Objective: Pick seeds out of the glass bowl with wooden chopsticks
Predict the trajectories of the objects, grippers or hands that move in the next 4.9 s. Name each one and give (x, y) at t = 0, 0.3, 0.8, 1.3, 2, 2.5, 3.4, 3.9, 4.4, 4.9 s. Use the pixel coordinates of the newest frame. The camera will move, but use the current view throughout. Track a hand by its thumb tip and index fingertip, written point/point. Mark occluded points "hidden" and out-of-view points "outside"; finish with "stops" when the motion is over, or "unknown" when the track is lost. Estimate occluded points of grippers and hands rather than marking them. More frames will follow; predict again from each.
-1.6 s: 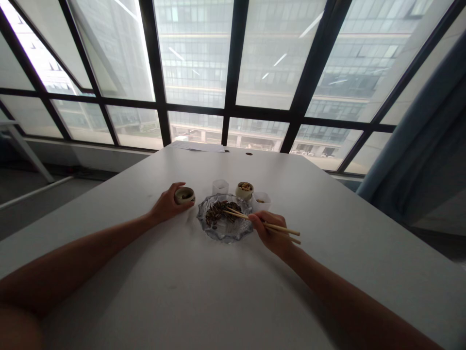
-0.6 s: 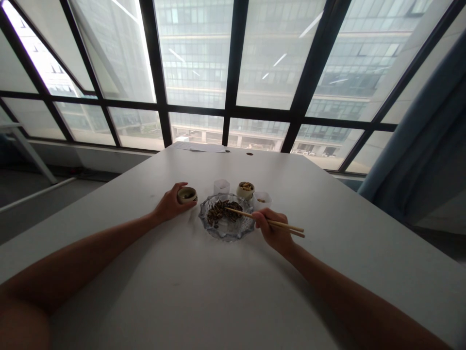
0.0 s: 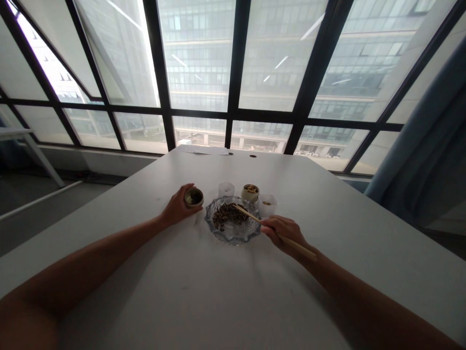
pair of wooden chopsticks: (275, 231) (278, 226) (223, 193) (230, 196) (259, 204) (274, 203) (276, 232) (277, 224) (279, 227) (279, 194)
left hand: (202, 207)/(193, 185) (202, 207)/(194, 185) (202, 209)/(195, 186) (202, 210)/(196, 187) (202, 208)/(196, 187) (202, 208)/(195, 187) (201, 201)/(192, 184) (234, 194)/(226, 177) (228, 192)/(232, 173) (232, 194)/(229, 174)
right hand: (261, 227)/(261, 227) (267, 217)/(262, 222) (208, 189)/(216, 198) (217, 190)/(224, 202) (247, 194)/(250, 209) (265, 192)/(262, 205) (261, 233)/(260, 229) (270, 221)/(267, 223) (264, 221)/(262, 219) (269, 180)/(264, 197)

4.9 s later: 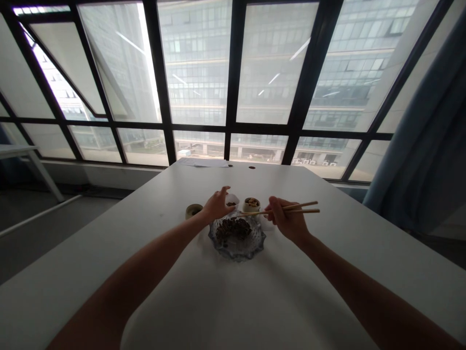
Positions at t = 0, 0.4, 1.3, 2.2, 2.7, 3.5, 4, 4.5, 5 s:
pair of wooden chopsticks: (280, 210) (268, 218) (277, 221) (279, 215) (283, 209) (224, 211) (258, 228) (266, 222) (268, 219)
left hand: (234, 208)/(230, 189) (231, 208)/(227, 194) (201, 215)/(193, 204) (201, 216)/(193, 204) (202, 219)/(192, 203) stops
right hand: (269, 198)/(266, 213) (256, 210)/(261, 226) (258, 218)/(267, 230) (265, 207)/(269, 221) (276, 194)/(274, 210) (211, 208)/(217, 218) (245, 218)/(251, 235) (254, 211)/(256, 226) (259, 208)/(259, 221)

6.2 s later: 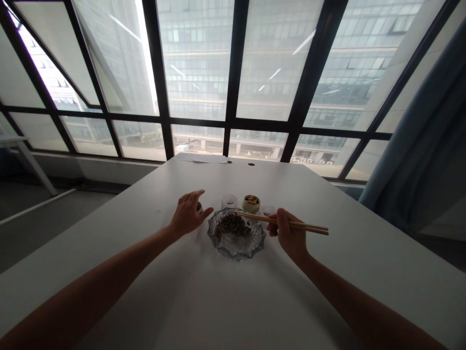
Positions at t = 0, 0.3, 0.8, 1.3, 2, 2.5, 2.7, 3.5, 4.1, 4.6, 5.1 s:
pair of wooden chopsticks: (282, 222) (289, 218) (283, 212) (288, 210) (287, 218) (283, 231) (277, 236) (286, 224) (276, 206) (282, 215) (276, 224)
left hand: (211, 207)/(205, 192) (235, 205)/(230, 188) (233, 205)/(237, 184) (235, 205)/(230, 188) (199, 215)/(188, 200) (200, 218)/(191, 201) (199, 218)/(191, 201) (229, 204)/(224, 186) (234, 204)/(235, 183) (232, 203)/(230, 187) (208, 208)/(204, 195)
right hand: (280, 209)/(270, 220) (289, 204)/(277, 214) (279, 201)/(269, 208) (278, 195)/(273, 215) (282, 206)/(274, 217) (278, 220)/(271, 228) (272, 226)/(265, 232) (291, 211)/(276, 220) (269, 196)/(263, 204) (271, 204)/(268, 219) (261, 218)/(265, 229)

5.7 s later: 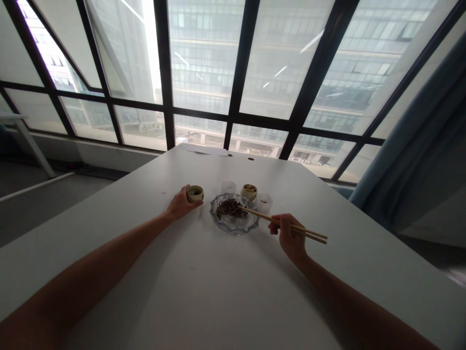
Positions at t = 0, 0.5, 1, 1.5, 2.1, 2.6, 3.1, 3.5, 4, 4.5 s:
pair of wooden chopsticks: (284, 224) (282, 226) (284, 221) (281, 219) (231, 199) (237, 199) (260, 199) (263, 196) (259, 200) (258, 197)
right hand: (284, 212)/(273, 219) (281, 216)/(271, 222) (290, 210)/(276, 216) (278, 209)/(270, 213) (219, 194)/(221, 202) (225, 195)/(228, 204) (244, 196)/(252, 210) (249, 188)/(254, 202) (243, 194)/(253, 207) (244, 191)/(251, 203)

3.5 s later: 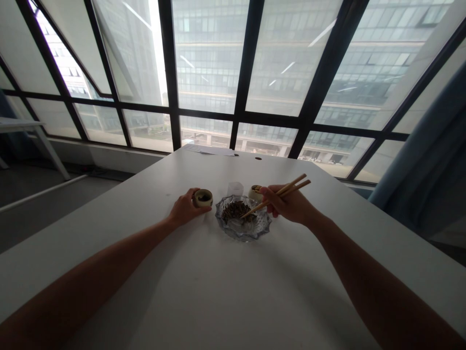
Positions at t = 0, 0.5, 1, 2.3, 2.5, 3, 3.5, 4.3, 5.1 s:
pair of wooden chopsticks: (275, 198) (270, 203) (270, 200) (290, 182) (294, 181) (300, 181) (280, 188) (281, 192) (273, 191)
small green ceramic cup: (202, 199) (201, 199) (201, 199) (206, 197) (213, 198) (213, 198) (213, 198) (213, 198) (202, 195)
small translucent plastic cup: (235, 190) (235, 190) (235, 190) (235, 190) (235, 190) (239, 183) (242, 181) (233, 189) (233, 189)
left hand: (209, 207)/(201, 190) (209, 207)/(201, 191) (209, 207)/(200, 191) (208, 197)/(197, 184) (224, 188)/(216, 172) (239, 191)/(239, 173) (243, 190)/(245, 170) (226, 186)/(221, 178) (208, 203)/(200, 189)
right hand: (259, 189)/(265, 206) (252, 196)/(264, 211) (254, 193)/(262, 207) (282, 167)/(278, 183) (284, 169)/(282, 184) (286, 172)/(283, 187) (272, 179)/(268, 187) (267, 185)/(271, 199) (262, 182)/(263, 195)

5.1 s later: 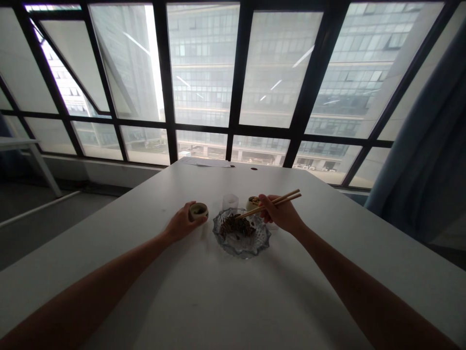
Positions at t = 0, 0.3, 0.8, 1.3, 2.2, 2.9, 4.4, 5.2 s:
pair of wooden chopsticks: (269, 204) (271, 205) (270, 207) (276, 204) (279, 201) (293, 193) (273, 213) (275, 211)
left hand: (205, 218)/(197, 203) (205, 218)/(197, 203) (205, 218)/(197, 203) (204, 222)/(197, 203) (203, 216)/(193, 204) (235, 205)/(235, 185) (202, 205)/(196, 197) (202, 211)/(193, 201)
right hand: (258, 195)/(260, 208) (262, 192)/(264, 207) (258, 197)/(261, 210) (264, 195)/(263, 207) (269, 192)/(268, 204) (284, 182)/(279, 195) (253, 211)/(274, 226) (255, 207)/(268, 222)

